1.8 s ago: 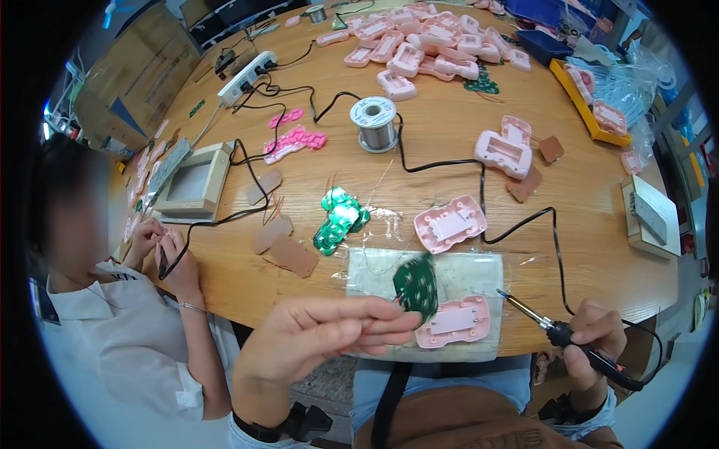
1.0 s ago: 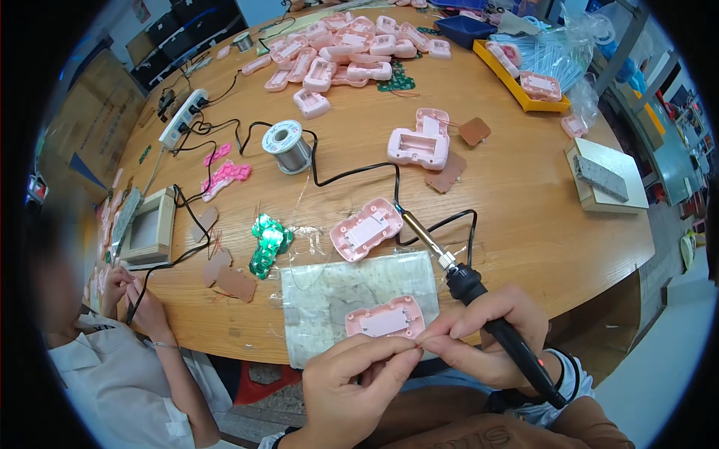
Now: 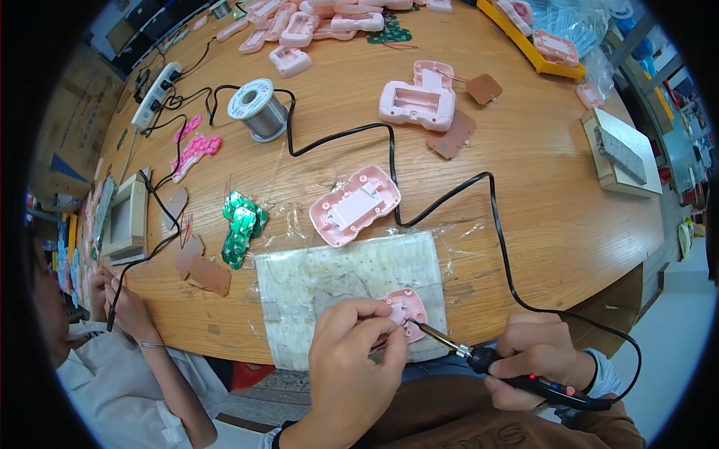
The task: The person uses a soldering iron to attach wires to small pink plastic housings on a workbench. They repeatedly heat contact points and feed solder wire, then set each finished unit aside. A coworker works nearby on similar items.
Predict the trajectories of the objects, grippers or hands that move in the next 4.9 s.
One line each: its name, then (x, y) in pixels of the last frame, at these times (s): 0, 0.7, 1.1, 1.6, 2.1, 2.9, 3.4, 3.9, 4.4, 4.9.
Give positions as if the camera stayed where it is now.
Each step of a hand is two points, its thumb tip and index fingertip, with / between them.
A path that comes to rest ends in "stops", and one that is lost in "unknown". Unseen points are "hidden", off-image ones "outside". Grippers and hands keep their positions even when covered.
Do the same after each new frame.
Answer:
black soldering iron: (494, 364) (499, 350) (490, 349) (502, 324) (432, 284) (346, 202) (513, 146) (552, 71) (448, 281) (473, 276)
pink plastic housing: (402, 314) (402, 314) (402, 314) (402, 314) (400, 315) (431, 117) (440, 131) (494, 70) (526, 107) (526, 107)
pink plastic housing: (355, 205) (355, 205) (355, 205) (355, 205) (355, 205) (355, 205) (363, 183) (354, 330) (381, 310) (402, 321)
green and brown circuit board with wires: hidden hidden hidden hidden hidden (424, 164) (412, 175) (475, 102) (531, 86) (531, 86)
left hand: (392, 333)/(389, 328) (392, 327)/(387, 327) (391, 323)/(387, 322) (390, 320)/(384, 322) (389, 328)/(380, 312) (234, 306)/(221, 290) (364, 213)/(341, 187) (385, 345)/(338, 276) (371, 322)/(367, 305) (319, 211)/(306, 198)
right hand: (485, 377)/(500, 369) (494, 366)/(509, 356) (486, 367)/(497, 357) (484, 363)/(496, 330) (415, 334)/(418, 302) (351, 242)/(335, 223) (470, 175)/(487, 152) (505, 100)/(521, 67) (418, 345)/(427, 315) (436, 334)/(447, 317)

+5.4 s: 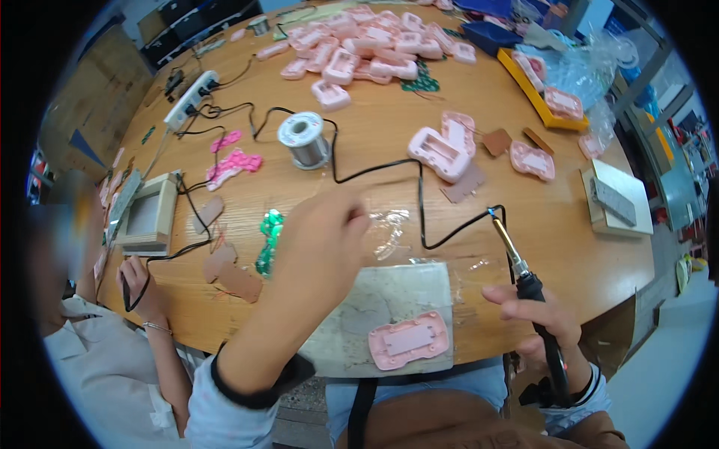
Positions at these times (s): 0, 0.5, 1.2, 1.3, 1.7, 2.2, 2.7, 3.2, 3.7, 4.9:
black soldering iron: (532, 296) (481, 315) (510, 360) (505, 360) (498, 367) (504, 366) (508, 368) (502, 365) (534, 331) (525, 307)
green and brown circuit board with wires: (240, 283) (240, 283) (240, 283) (240, 283) (240, 283) (240, 283) (240, 283) (240, 283) hidden (434, 327)
thin piece of solder wire: hidden (436, 349) (333, 276) (333, 275) (334, 274) (365, 285) (335, 270) (338, 265) (348, 247) (348, 247)
left hand: (367, 229)/(364, 219) (428, 359)/(430, 349) (415, 346)/(410, 349) (415, 345)/(411, 348) (416, 345)/(410, 348) (419, 353)/(412, 354) (420, 349)/(414, 352) (423, 349)/(418, 348) (253, 286)/(248, 263) (408, 388)/(425, 341)
right hand: (496, 345)/(505, 312) (451, 359)/(460, 340) (505, 377)/(521, 362) (501, 377)/(514, 363) (498, 382)/(509, 376) (498, 384)/(513, 372) (501, 383)/(514, 375) (503, 381)/(515, 371) (529, 348)/(549, 330) (507, 379)/(507, 317)

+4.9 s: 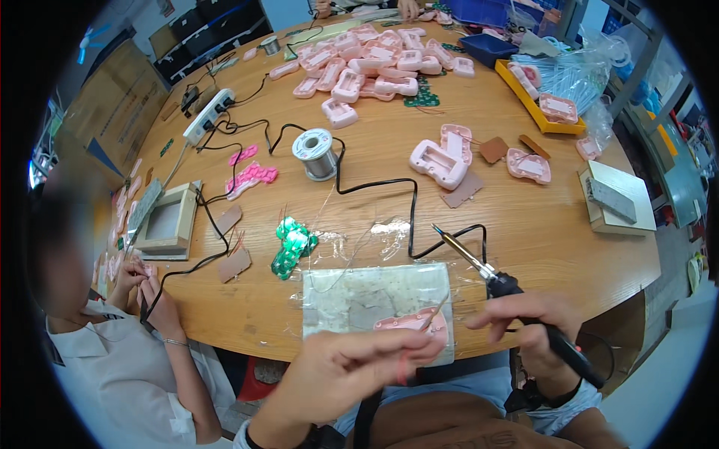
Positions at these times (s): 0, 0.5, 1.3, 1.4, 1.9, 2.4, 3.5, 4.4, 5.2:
black soldering iron: (510, 293) (494, 315) (495, 316) (519, 315) (506, 361) (512, 356) (512, 299) (569, 223) (552, 215)
pink plastic housing: (412, 328) (412, 328) (412, 328) (412, 328) (412, 328) (412, 328) (412, 328) (517, 183) (523, 121)
pink plastic housing: (339, 112) (339, 112) (339, 112) (339, 112) (339, 112) (339, 112) (339, 112) (339, 112) (373, 99)
green and brown circuit board with wires: (431, 318) (436, 325) (333, 321) (323, 320) (368, 317) (364, 320) hidden (478, 146) (509, 105)
left hand: (405, 371)/(422, 329) (428, 343)/(434, 329) (366, 350)/(364, 340) (376, 346)/(377, 341) (425, 344)/(420, 339) (424, 343)/(420, 339) (421, 336)/(415, 337) (366, 314)/(345, 280) (369, 106)/(362, 109)
right hand: (496, 361)/(495, 304) (429, 360)/(457, 342) (465, 357)/(482, 310) (487, 355)/(517, 311) (496, 377)/(512, 360) (501, 372)/(515, 357) (490, 356)/(493, 305) (515, 230)/(542, 204) (523, 230)/(536, 223)

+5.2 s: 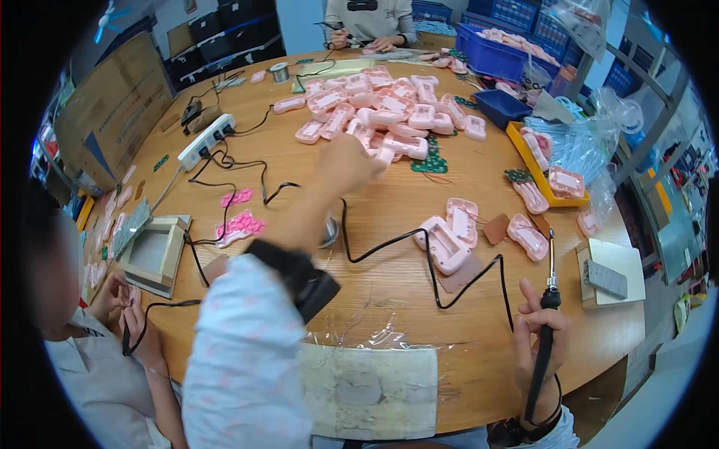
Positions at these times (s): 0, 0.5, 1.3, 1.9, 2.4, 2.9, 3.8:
black soldering iron: (548, 309) (534, 342) (501, 372) (509, 357) (524, 404) (464, 442) (458, 446)
pink plastic housing: (380, 159) (429, 392) (381, 415) stops
thin piece of solder wire: hidden hidden hidden hidden hidden (345, 343) (370, 367)
left hand: (374, 167)/(367, 167) (374, 387)/(405, 372) (369, 351)/(370, 335) (370, 297)/(358, 295) (369, 403)/(368, 398) (383, 418)/(380, 419) (382, 423)/(379, 422)
right hand: (516, 319)/(531, 317) (478, 399)/(518, 357) (458, 400)/(476, 390) (476, 383)/(487, 370) (509, 424)/(539, 401) outside/(467, 445) outside

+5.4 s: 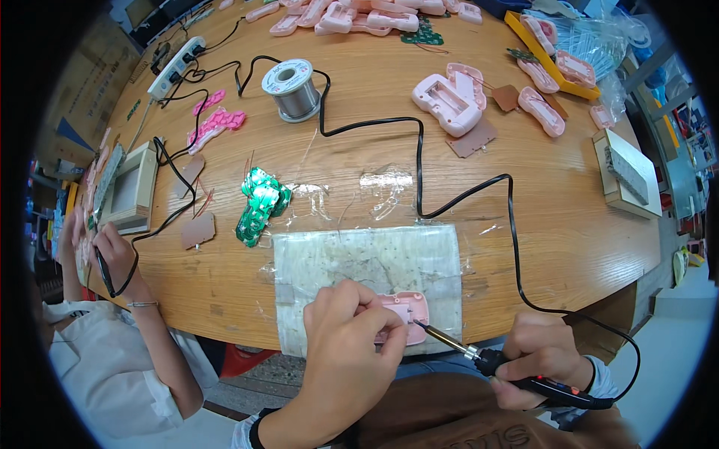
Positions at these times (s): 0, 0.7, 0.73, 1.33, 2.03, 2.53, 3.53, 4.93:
black soldering iron: (497, 365) (487, 372) (487, 372) (550, 328) (544, 308) (508, 244) (548, 317) (513, 347)
green and brown circuit board with wires: (198, 230) (198, 230) (198, 230) (198, 230) (209, 225) (339, 341) hidden hidden
left hand: (393, 331)/(388, 328) (394, 330)/(389, 327) (394, 331)/(389, 327) (365, 343)/(374, 275) (214, 231)/(202, 220) (303, 321)/(307, 320) (400, 333)/(395, 329) (410, 318)/(406, 313)
right hand: (488, 381)/(501, 374) (483, 387)/(491, 386) (483, 387)/(491, 386) (539, 347)/(562, 330) (538, 326)/(561, 310) (449, 354)/(491, 268) (519, 352)/(553, 320) (506, 366)/(522, 355)

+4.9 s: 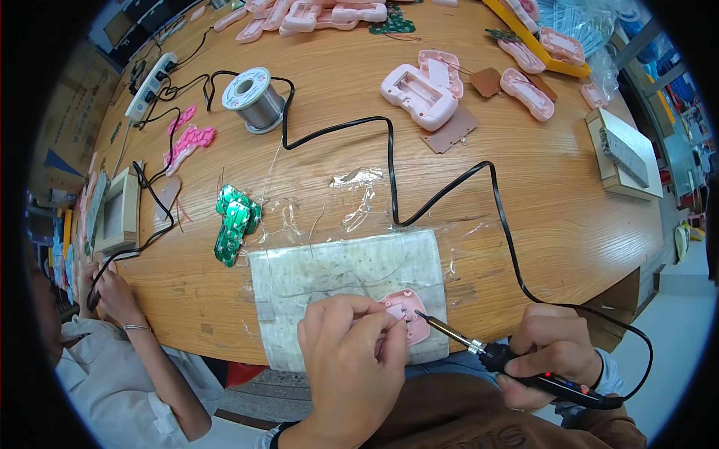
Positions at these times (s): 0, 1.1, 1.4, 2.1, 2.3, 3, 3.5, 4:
black soldering iron: (502, 359) (490, 354) (536, 319) (424, 288) (507, 209) (562, 164) (544, 182) (578, 211)
pink plastic housing: (400, 315) (400, 315) (400, 315) (402, 311) (425, 233) (463, 151) stops
pink plastic housing: hidden hidden hidden (294, 8) (294, 8) (302, 13) (401, 272) (379, 320)
green and brown circuit board with wires: hidden hidden hidden hidden (347, 254) (450, 111) stops
left hand: (393, 330)/(387, 325) (391, 317)/(387, 323) (390, 317)/(384, 322) (390, 327)/(382, 312) (310, 330)/(297, 308) (296, 21)/(286, 24) (328, 318)/(360, 313) (379, 345)/(358, 314)
right hand: (495, 377)/(511, 369) (486, 373)/(498, 365) (516, 353)/(538, 327) (414, 343)/(400, 306) (445, 280)/(471, 233) (506, 192)/(543, 181) (493, 241)/(522, 214) (531, 241)/(553, 230)

